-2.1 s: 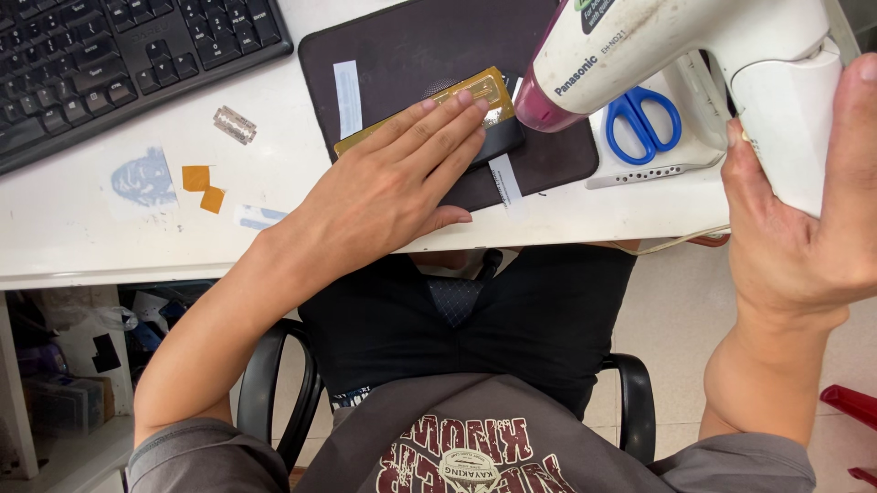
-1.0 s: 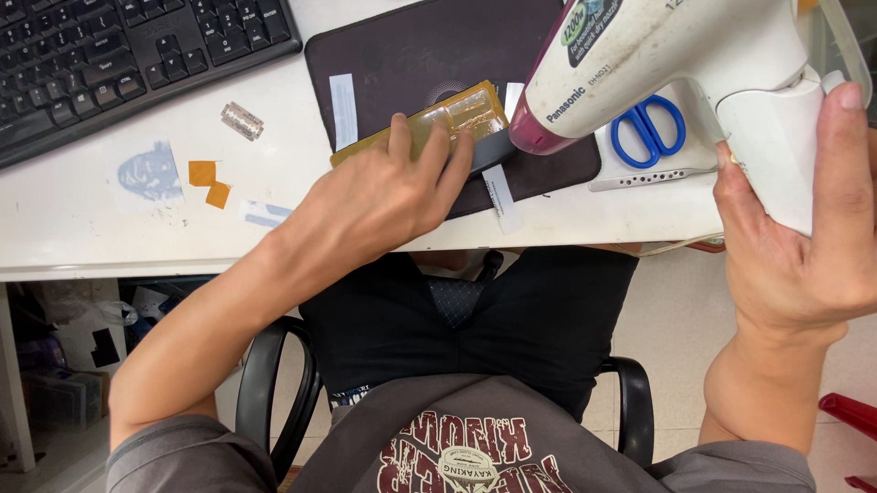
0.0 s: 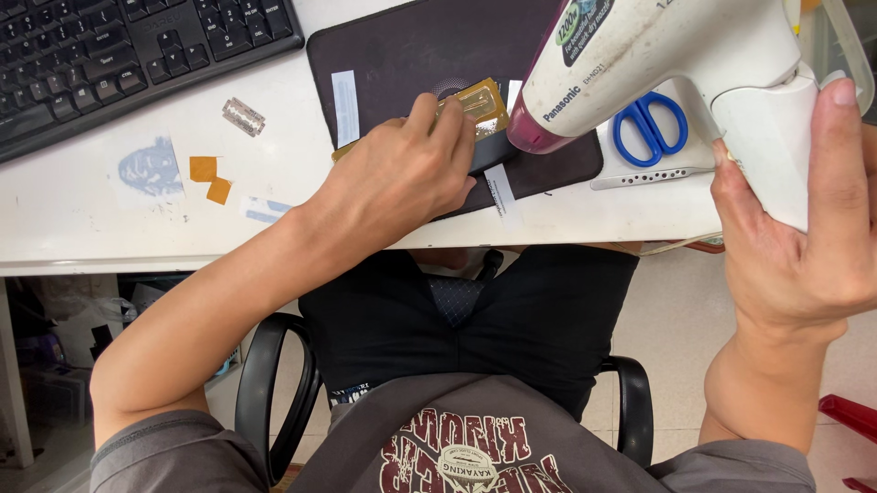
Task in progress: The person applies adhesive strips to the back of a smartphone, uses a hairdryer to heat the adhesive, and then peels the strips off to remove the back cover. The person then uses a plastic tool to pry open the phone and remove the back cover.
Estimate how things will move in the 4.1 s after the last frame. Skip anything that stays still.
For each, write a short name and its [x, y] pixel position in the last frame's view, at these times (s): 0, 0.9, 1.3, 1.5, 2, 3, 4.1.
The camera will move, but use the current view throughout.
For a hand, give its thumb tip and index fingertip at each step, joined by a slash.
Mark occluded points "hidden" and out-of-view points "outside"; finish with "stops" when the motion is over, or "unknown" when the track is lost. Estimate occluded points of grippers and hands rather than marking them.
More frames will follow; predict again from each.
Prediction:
white Panasonic hair dryer: [682, 66] [663, 68] [658, 38] [644, 28] [634, 32] hidden hidden
black smartphone with amber tape: [432, 141] [423, 157] [433, 163] [431, 163] [427, 160] [445, 151] [435, 142]
white plastic pry strip: [500, 189] [500, 189] [500, 189] [500, 189] [500, 189] [500, 189] [528, 115]
white plastic pry strip: [345, 107] [345, 107] [345, 107] [345, 107] [345, 107] [352, 73] [364, 131]
left hand: [451, 168]/[444, 113] [394, 223]/[373, 142] [418, 215]/[389, 149] [415, 214]/[386, 150] [421, 215]/[401, 138] [452, 200]/[443, 93] [468, 91]/[461, 62]
right hand: [752, 168]/[826, 110] [735, 166]/[800, 110] [718, 141]/[800, 83] [709, 127]/[798, 57] [742, 124]/[804, 49] [459, 202]/[473, 203] [502, 118]/[508, 143]

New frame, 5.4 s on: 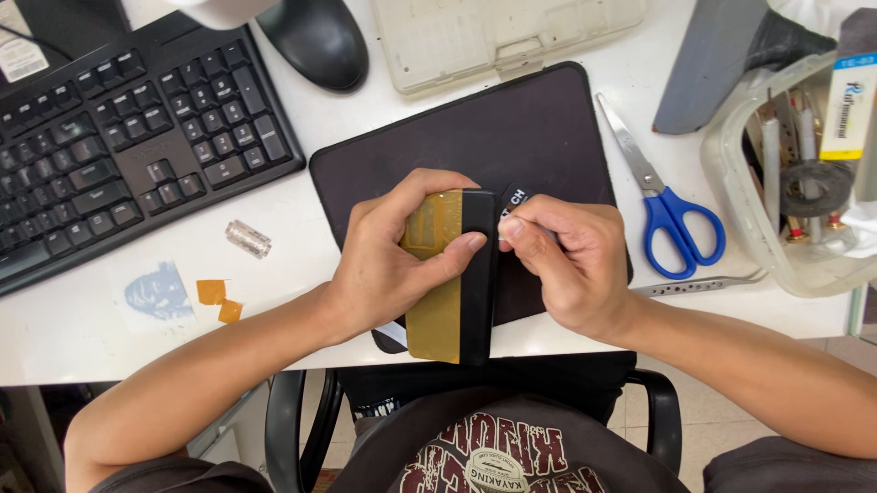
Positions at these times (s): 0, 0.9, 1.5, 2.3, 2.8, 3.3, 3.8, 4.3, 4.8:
black smartphone with amber tape: [449, 277] [433, 282] [437, 282] [444, 288] [443, 289] [439, 291] [438, 297] stops
white plastic pry strip: [511, 226] [527, 236] [529, 238] [540, 224] [549, 221] [553, 210] [531, 205] [525, 196] [514, 206]
white plastic pry strip: [392, 331] [373, 336] [378, 332] [381, 337] [375, 343] [370, 348] [360, 346] [359, 349] [356, 353]
left hand: [480, 242]/[471, 191] [464, 243]/[455, 193] [470, 248]/[464, 194] [475, 261]/[471, 209] [475, 262]/[453, 191] [482, 262]/[444, 210] [482, 272]/[450, 218] [483, 275]/[450, 218] [484, 284]/[457, 228]
right hand: [511, 221]/[513, 248] [501, 240]/[504, 252] [498, 232]/[499, 246] [511, 218]/[510, 231] [529, 232]/[532, 229] [519, 228]/[522, 241] [507, 230]/[511, 244] [495, 215]/[499, 231] [490, 226]/[499, 239]

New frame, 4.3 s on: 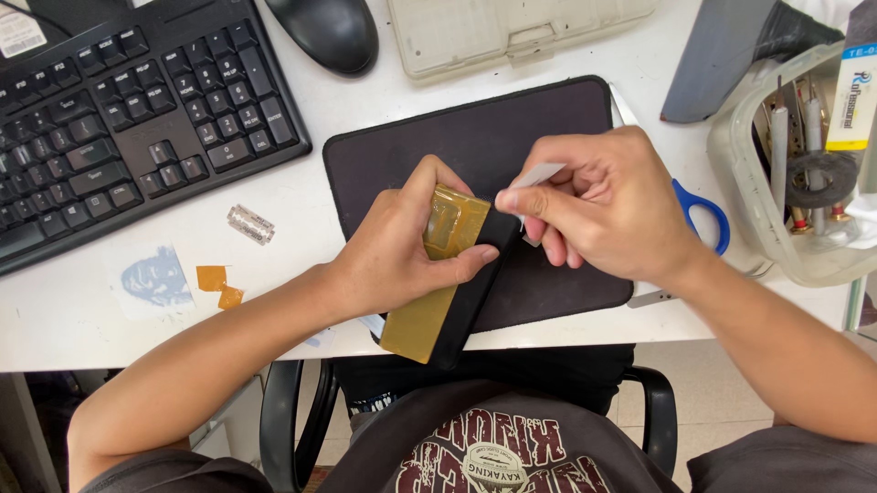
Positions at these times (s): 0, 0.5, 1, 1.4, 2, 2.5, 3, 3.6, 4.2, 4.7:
black smartphone with amber tape: [447, 278] [447, 282] [445, 279] [426, 268] [422, 272] [428, 267] [431, 265] [430, 273] stops
white plastic pry strip: [534, 179] [522, 190] [550, 194] [556, 225] [541, 208] [540, 193] [544, 196] [545, 199] stops
white plastic pry strip: [371, 325] [368, 328] [337, 275] [310, 228] [310, 241] [319, 231] [316, 230] [322, 237] [318, 224] [319, 228]
left hand: [493, 255]/[461, 199] [494, 264]/[468, 208] [500, 275]/[473, 200] [475, 248]/[456, 195] [472, 253]/[453, 203] [480, 253]/[463, 198] [480, 251]/[462, 202] [482, 261]/[465, 205] [479, 252]/[466, 202] [481, 260]/[469, 204]
right hand: [508, 194]/[511, 211] [502, 206]/[510, 219] [538, 229]/[534, 217] [532, 239]/[527, 245] [502, 225]/[511, 240] [502, 205]/[510, 221] [519, 197]/[516, 206] [506, 212]/[511, 227] [511, 204]/[517, 214] [502, 208]/[508, 221]

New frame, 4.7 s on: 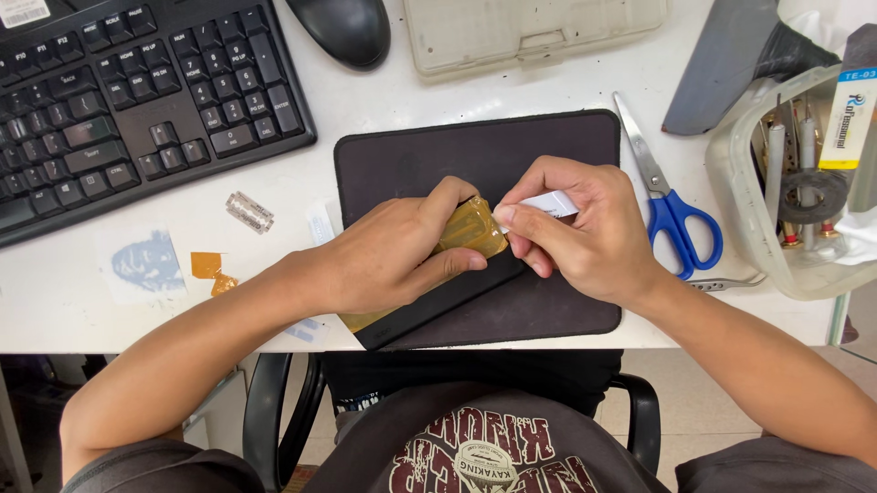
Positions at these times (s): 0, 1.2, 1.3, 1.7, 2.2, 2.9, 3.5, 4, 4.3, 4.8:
black smartphone with amber tape: [432, 273] [435, 278] [437, 279] [440, 268] [444, 268] [446, 269] [442, 284] [446, 305] [421, 273] [420, 257]
white plastic pry strip: [543, 207] [548, 205] [550, 200] [542, 196] [553, 213] [558, 216] [565, 247] [591, 296] [582, 250] [568, 225]
white plastic pry strip: [321, 223] [323, 229] [324, 227] [329, 215] [323, 217] [315, 223] [328, 222] [337, 224] [336, 194] [327, 194]
curled scrap of amber tape: hidden hidden hidden [503, 256] [508, 257] [514, 258] [530, 238] [541, 155] stops
left hand: [482, 262]/[472, 205] [491, 284]/[478, 213] [493, 321]/[479, 209] [482, 325]/[465, 204] [488, 331]/[469, 211] [488, 324]/[472, 211] [485, 351]/[481, 229] [484, 367]/[504, 254] [477, 323]/[502, 214] [472, 306]/[489, 208]
right hand: [505, 211]/[510, 224] [507, 208]/[512, 219] [510, 214]/[512, 217] [521, 275]/[512, 231] [522, 262]/[528, 245] [523, 260]/[527, 242] [535, 263]/[553, 239] [562, 183]/[584, 175] [639, 190]/[606, 135] [540, 231]/[541, 244]

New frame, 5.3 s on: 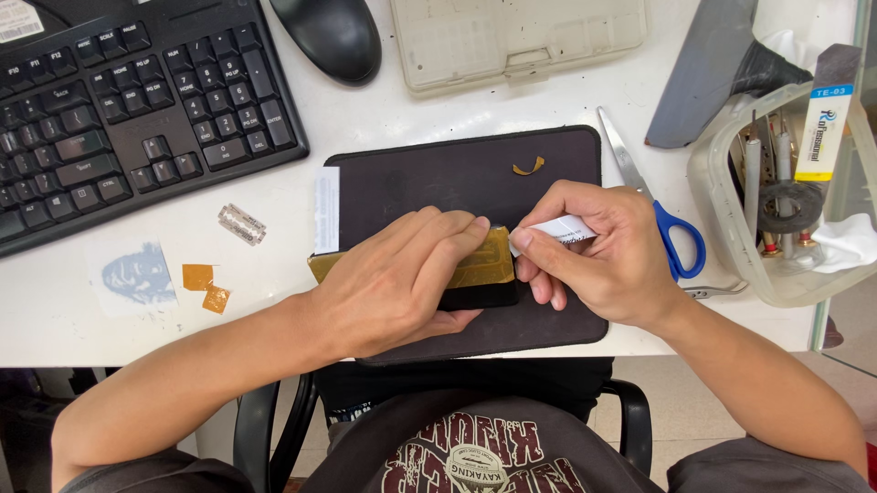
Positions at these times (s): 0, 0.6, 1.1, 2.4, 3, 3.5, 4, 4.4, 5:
black smartphone with amber tape: [415, 270] [419, 258] [433, 269] [439, 259] [445, 257] [436, 254] [430, 256] stops
white plastic pry strip: [326, 210] [322, 207] [346, 212] [359, 201] [363, 190] [365, 190] [361, 190] [357, 197] [362, 190]
left hand: [466, 317]/[482, 223] [478, 301]/[469, 193] [479, 299]/[501, 216] [447, 294]/[468, 253] [385, 282]/[411, 231] [363, 271]/[388, 213] [338, 258]/[347, 229] [351, 268]/[379, 209] [334, 248]/[367, 199]
right hand: [524, 235]/[526, 247] [525, 225]/[527, 242] [579, 223]/[585, 198] [501, 288]/[483, 223] [499, 293]/[485, 216] [498, 291]/[485, 220] [499, 293]/[471, 222] [498, 295]/[467, 218] [497, 295]/[475, 216]

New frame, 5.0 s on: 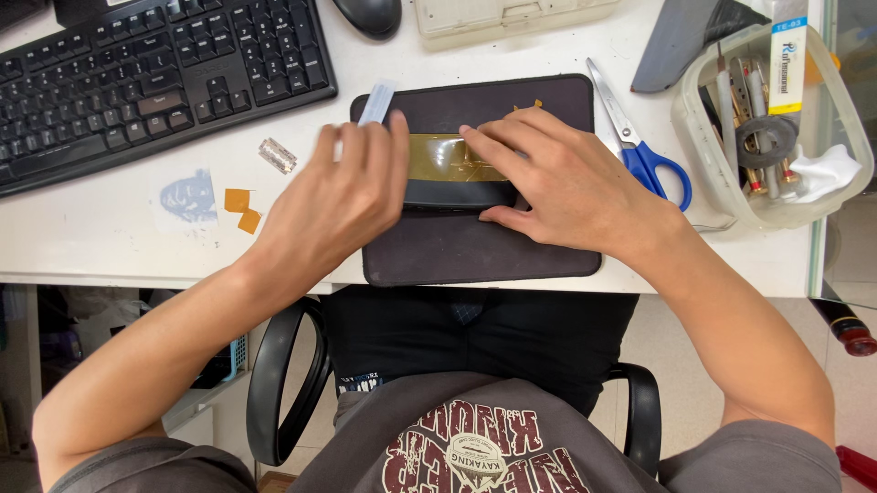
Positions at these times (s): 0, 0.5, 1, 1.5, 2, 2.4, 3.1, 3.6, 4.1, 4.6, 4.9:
black smartphone with amber tape: [428, 173] [409, 148] [392, 137] [402, 143] [414, 154] [418, 157] [418, 169] [415, 174] [416, 171] [419, 175] [420, 177]
white plastic pry strip: [375, 104] [418, 43] [466, 54] [498, 171] [479, 171] [466, 180] [465, 197] [471, 205] [506, 212] [468, 204] [466, 205]
left hand: [351, 159]/[379, 110] [350, 125]/[332, 105] [393, 136]/[353, 100] [462, 150]/[393, 141] [433, 157]/[417, 167] [428, 168]/[412, 172] [412, 177]/[405, 188] [407, 192]/[399, 191] [410, 185]/[398, 188] [408, 191]/[401, 192] [406, 197]/[403, 194]
right hand: [489, 220]/[466, 130] [445, 226]/[477, 133] [415, 216]/[473, 150] [489, 170]/[501, 140] [486, 175]/[489, 159] [478, 185]/[481, 171] [484, 194]/[487, 185] [491, 200]/[497, 196] [518, 205]/[527, 198] [484, 201]/[494, 191] [481, 204]/[488, 189]

